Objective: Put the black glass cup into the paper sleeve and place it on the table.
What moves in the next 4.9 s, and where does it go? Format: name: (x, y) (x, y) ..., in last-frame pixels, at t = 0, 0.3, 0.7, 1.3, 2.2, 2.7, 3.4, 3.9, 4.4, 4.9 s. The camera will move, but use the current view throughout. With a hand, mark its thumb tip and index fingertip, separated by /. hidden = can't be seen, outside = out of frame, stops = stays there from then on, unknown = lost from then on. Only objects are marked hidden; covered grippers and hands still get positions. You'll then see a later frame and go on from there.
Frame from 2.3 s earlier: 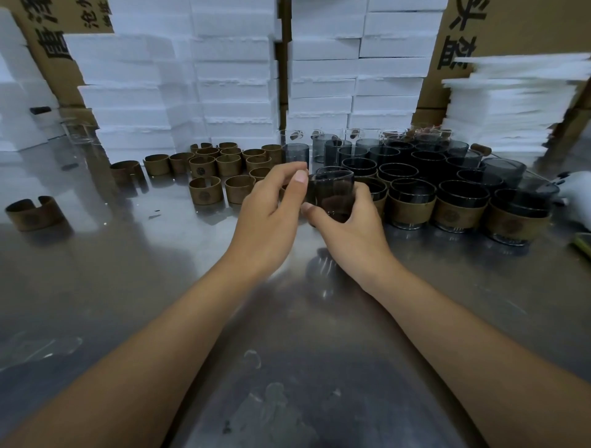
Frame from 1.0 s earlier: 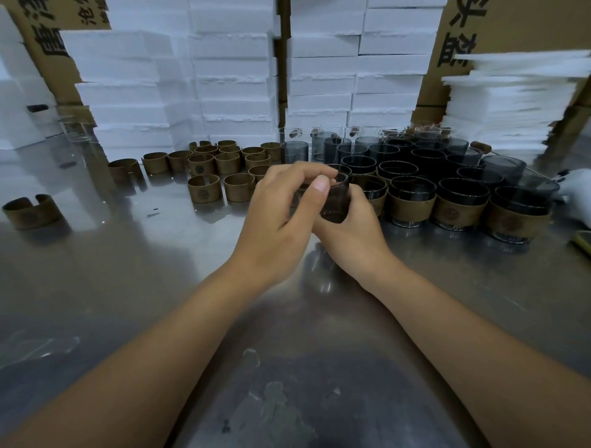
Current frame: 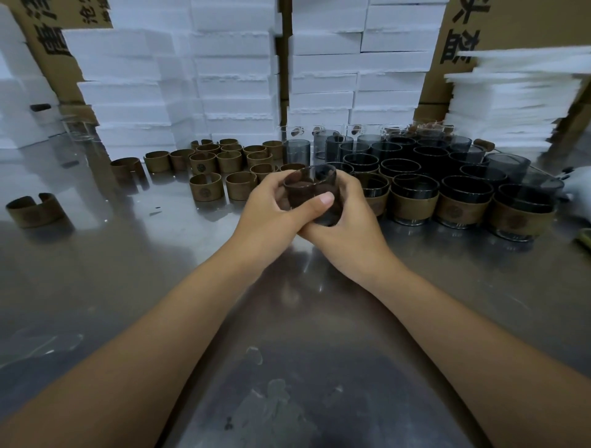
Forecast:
black glass cup: (312, 195) (299, 189) (316, 194) (316, 189) (323, 192) (319, 187) (315, 188) (312, 187) stops
left hand: (325, 197)/(306, 171) (319, 192)/(292, 164) (335, 210)/(308, 170) (331, 208)/(311, 166) (335, 221)/(319, 171) (334, 206)/(316, 162) (329, 216)/(313, 168) (318, 175)/(323, 178) (317, 176)/(316, 180) (310, 173)/(321, 183)
right hand: (288, 219)/(320, 169) (328, 205)/(328, 182) (339, 191)/(325, 193) (340, 184)/(305, 190) (338, 199)/(326, 194) (344, 182)/(305, 183) (338, 185)/(314, 201) (331, 162)/(306, 185) (317, 168)/(298, 185) (313, 169)/(296, 180)

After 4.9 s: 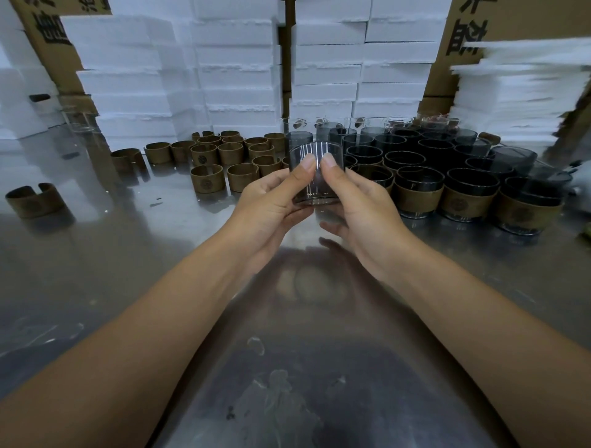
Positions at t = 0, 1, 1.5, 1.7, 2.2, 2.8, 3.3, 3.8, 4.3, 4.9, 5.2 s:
black glass cup: (316, 173) (322, 175) (318, 171) (319, 170) (317, 172) (327, 178) (326, 165) (326, 179) (327, 167) (334, 181) (336, 181)
left hand: (314, 162)/(325, 174) (320, 165)/(323, 176) (299, 160)/(322, 174) (299, 159)/(321, 174) (298, 157)/(319, 176) (315, 166)/(326, 180) (303, 157)/(327, 168) (328, 170)/(327, 176) (306, 160)/(328, 171) (310, 156)/(332, 178) (341, 200)/(337, 194)
right hand: (317, 159)/(299, 171) (319, 165)/(313, 173) (329, 162)/(327, 169) (331, 159)/(327, 168) (327, 158)/(305, 186) (315, 169)/(309, 183) (348, 149)/(319, 169) (320, 163)/(319, 169) (349, 149)/(329, 159) (345, 151)/(324, 164) (352, 150)/(322, 171)

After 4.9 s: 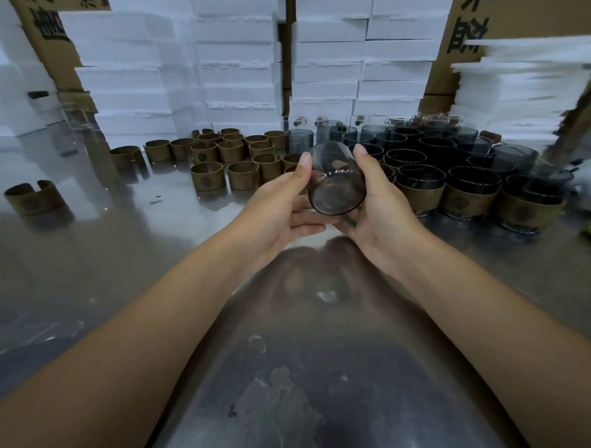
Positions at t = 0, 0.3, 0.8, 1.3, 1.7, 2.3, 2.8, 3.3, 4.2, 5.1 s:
black glass cup: (335, 178) (338, 179) (320, 166) (354, 155) (344, 162) (356, 160) (328, 179) (333, 187) (333, 183) (335, 179)
brown paper sleeve: hidden (299, 176) (299, 176) (299, 176) (314, 183) (318, 162) (320, 139) (325, 152) (337, 156) (342, 154)
left hand: (312, 153)/(334, 176) (343, 197)/(338, 191) (324, 169)/(336, 193) (298, 185)/(289, 169) (315, 204)/(313, 175) (303, 176)/(305, 177) (300, 140)/(304, 157) (335, 161)/(313, 126) (327, 149)/(337, 128) (324, 155)/(353, 163)
right hand: (347, 148)/(325, 162) (354, 147)/(324, 169) (321, 167)/(309, 183) (362, 149)/(344, 168) (351, 153)/(347, 166) (368, 146)/(356, 165) (332, 159)/(318, 179) (355, 144)/(324, 159) (347, 145)/(319, 159) (356, 148)/(324, 158)

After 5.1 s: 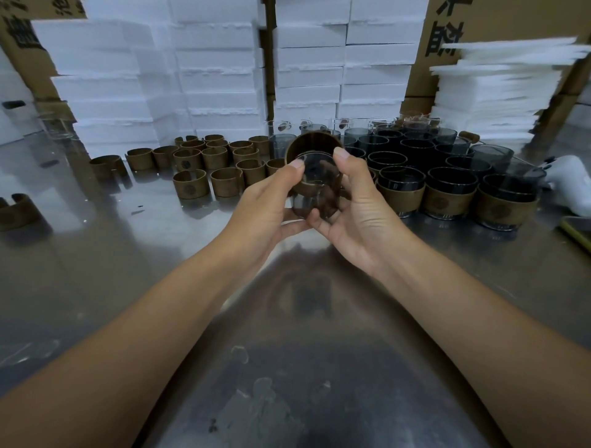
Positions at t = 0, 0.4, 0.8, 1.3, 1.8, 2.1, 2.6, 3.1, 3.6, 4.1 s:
black glass cup: (315, 185) (315, 183) (313, 180) (305, 173) (306, 178) (305, 180) (308, 182) (324, 175) (303, 173) (337, 204)
brown paper sleeve: (314, 162) (314, 162) (312, 166) (305, 171) (304, 177) (300, 184) (300, 184) (318, 160) (303, 171) (335, 208)
left hand: (303, 161)/(331, 169) (296, 152)/(328, 168) (291, 154)/(320, 166) (284, 164)/(304, 172) (283, 162)/(304, 180) (284, 165)/(301, 186) (292, 176)/(295, 168) (308, 188)/(307, 172) (288, 173)/(285, 154) (302, 192)/(300, 174)
right hand: (332, 154)/(304, 164) (335, 153)/(311, 166) (331, 147)/(307, 165) (332, 154)/(301, 170) (333, 162)/(306, 177) (331, 171)/(302, 181) (333, 169)/(298, 185) (330, 149)/(321, 149) (303, 172)/(319, 138) (314, 181)/(362, 158)

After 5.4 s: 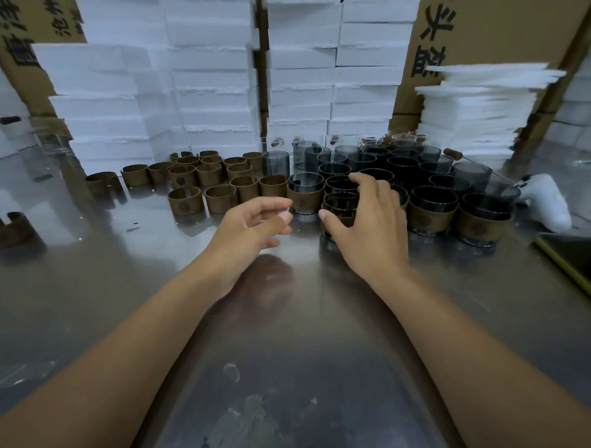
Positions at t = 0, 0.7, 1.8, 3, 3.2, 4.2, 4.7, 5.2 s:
black glass cup: (451, 187) (448, 183) (412, 147) (278, 199) (285, 200) (288, 208) (290, 217) (290, 216)
left hand: (288, 213)/(293, 199) (277, 211)/(283, 199) (276, 207)/(283, 198) (271, 186)/(283, 197) (281, 185)/(289, 192) (269, 186)/(269, 163) (285, 194)/(283, 170) (294, 193)/(304, 179)
right hand: (324, 206)/(352, 168) (437, 167)/(438, 185) (423, 125)/(417, 134) (269, 211)/(287, 186) (269, 218)/(287, 191) (267, 218)/(285, 197) (264, 233)/(279, 197) (263, 233)/(277, 198)

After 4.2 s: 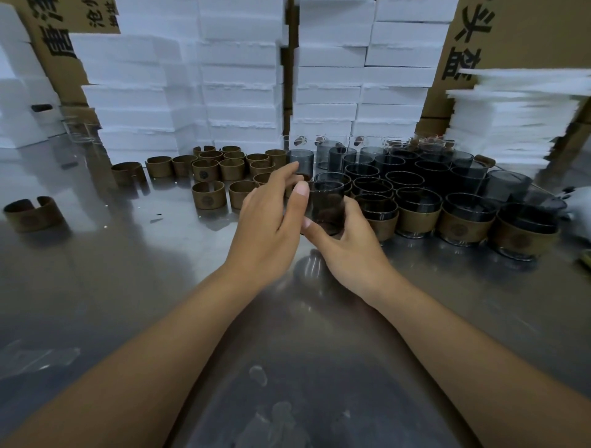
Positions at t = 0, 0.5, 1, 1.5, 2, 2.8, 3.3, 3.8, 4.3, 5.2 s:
black glass cup: (323, 207) (324, 216) (325, 215) (328, 205) (327, 200) (321, 214) (327, 204) (311, 206) (291, 195) (318, 199)
left hand: (303, 183)/(301, 160) (319, 193)/(315, 167) (331, 191)/(338, 177) (313, 180)/(322, 179) (301, 178)/(307, 168) (322, 186)/(338, 174) (302, 174)/(316, 175) (323, 196)/(304, 174) (317, 194)/(294, 168) (339, 211)/(320, 170)
right hand: (296, 217)/(314, 196) (292, 232)/(308, 195) (291, 231)/(306, 197) (297, 218)/(311, 196) (299, 209)/(313, 189) (289, 229)/(300, 199) (301, 211)/(311, 196) (292, 221)/(305, 195) (300, 232)/(311, 191) (345, 183)/(300, 196)

